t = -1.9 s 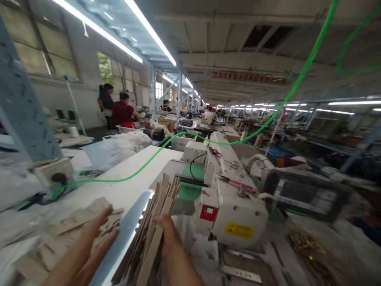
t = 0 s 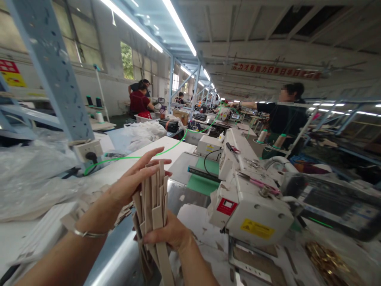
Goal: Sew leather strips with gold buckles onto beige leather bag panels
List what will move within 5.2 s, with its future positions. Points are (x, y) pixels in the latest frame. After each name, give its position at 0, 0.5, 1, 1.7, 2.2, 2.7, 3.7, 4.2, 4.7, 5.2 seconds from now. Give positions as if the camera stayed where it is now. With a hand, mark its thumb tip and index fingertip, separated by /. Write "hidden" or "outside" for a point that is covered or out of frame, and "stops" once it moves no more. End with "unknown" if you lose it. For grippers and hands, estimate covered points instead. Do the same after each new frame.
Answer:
large bundle of beige leather strips: (153, 221) (154, 224) (172, 208) (174, 207) (172, 210) (172, 210) (163, 203) (157, 210) stops
left hand: (160, 166)/(166, 156) (173, 181)/(167, 181) (147, 233)/(140, 244) (148, 246)/(150, 251) (167, 251)/(164, 260) (117, 230)/(119, 237) (145, 206)/(158, 202) (145, 211)/(157, 199) (150, 213)/(151, 193) unknown
right hand: (144, 243)/(138, 222) (145, 239)/(141, 219) (171, 202)/(165, 196) (179, 196)/(174, 194) (180, 197)/(176, 195) (176, 199)/(170, 199) (146, 213)/(149, 208) (143, 222)/(144, 213) (142, 218)/(146, 207) (154, 207)/(159, 198)

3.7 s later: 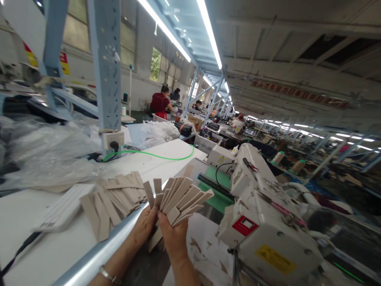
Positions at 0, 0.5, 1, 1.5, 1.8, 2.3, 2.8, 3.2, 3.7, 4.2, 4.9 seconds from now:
large bundle of beige leather strips: (176, 205) (169, 211) (169, 210) (171, 211) (171, 215) (185, 205) (181, 209) (181, 212) (175, 213) (178, 214) (185, 219)
left hand: (159, 204)/(170, 203) (159, 209)/(169, 200) (162, 212)/(164, 192) unknown
right hand: (160, 212)/(163, 207) (154, 220)/(156, 211) (156, 215)/(159, 205) (168, 207)/(172, 199) (162, 217)/(166, 205) (167, 208)/(173, 198) (163, 217)/(178, 201) (163, 223)/(181, 202) (160, 224)/(175, 204) (161, 222)/(169, 206) (169, 231)/(180, 210)

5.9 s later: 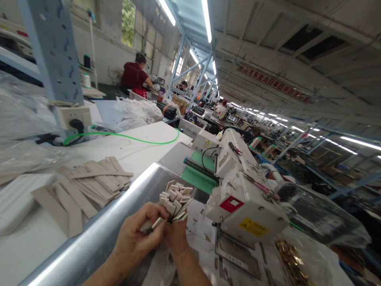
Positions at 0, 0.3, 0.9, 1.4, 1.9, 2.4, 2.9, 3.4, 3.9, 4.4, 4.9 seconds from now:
large bundle of beige leather strips: (175, 202) (172, 201) (162, 220) (177, 205) (170, 209) (174, 206) (170, 207) (168, 209) (167, 208) (165, 206) (162, 207)
small bunch of beige leather strips: hidden hidden (148, 236) (114, 217) (125, 220) (122, 233) (123, 233) (124, 231) (130, 229) (133, 228) (134, 227)
left hand: (163, 219)/(155, 229) (154, 207)/(145, 216) (147, 197)/(136, 208) (133, 200)/(130, 191) (146, 206)/(153, 206) (147, 204)/(154, 209) (154, 213)/(154, 210) (155, 215)/(154, 210) (159, 217)/(153, 219) (158, 216)/(160, 213) (157, 216)/(156, 219)
right hand: (152, 211)/(165, 200) (147, 218)/(159, 200) (154, 214)/(154, 204) (158, 210)/(168, 197) (153, 215)/(159, 203) (154, 215)/(159, 205) (152, 222)/(158, 206) (149, 224)/(154, 209) (145, 226)/(153, 211) (145, 227)/(155, 206) (143, 232)/(154, 204)

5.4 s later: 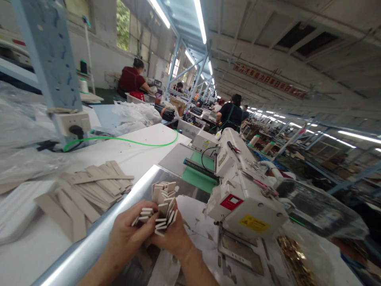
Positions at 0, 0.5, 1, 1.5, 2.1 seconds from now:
large bundle of beige leather strips: (165, 207) (163, 208) (161, 230) (167, 222) (166, 225)
small bunch of beige leather strips: (143, 221) (146, 224) (140, 220) (94, 196) (86, 202)
left hand: (154, 214)/(155, 214) (161, 216)/(159, 218) (144, 200)/(145, 200) (93, 167)/(80, 161) (98, 169)/(91, 162)
right hand: (147, 233)/(159, 206) (143, 231)/(155, 206) (159, 212)/(158, 200) (170, 204)/(169, 204) (166, 208)/(164, 207)

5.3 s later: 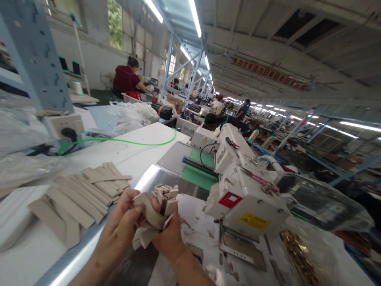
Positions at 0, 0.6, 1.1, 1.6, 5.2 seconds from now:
small bunch of beige leather strips: (145, 208) (139, 222) (129, 214) (118, 204) hidden
left hand: (142, 205)/(140, 203) (148, 197)/(148, 196) unknown
right hand: (141, 226)/(158, 202) (143, 221)/(156, 203) (144, 218)/(158, 199) (150, 218)/(157, 198) (137, 217)/(144, 194)

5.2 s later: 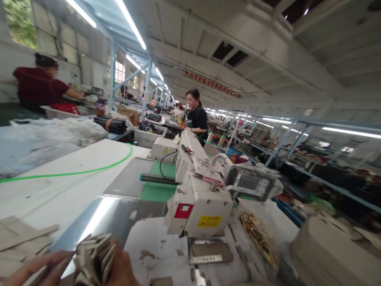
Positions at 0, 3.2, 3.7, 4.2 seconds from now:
large bundle of beige leather strips: (95, 259) (116, 239) (121, 236) hidden
small bunch of beige leather strips: hidden (57, 236) (70, 241) (93, 242)
right hand: outside/(69, 251) (98, 264)/(107, 230) (101, 259)/(106, 229) unknown

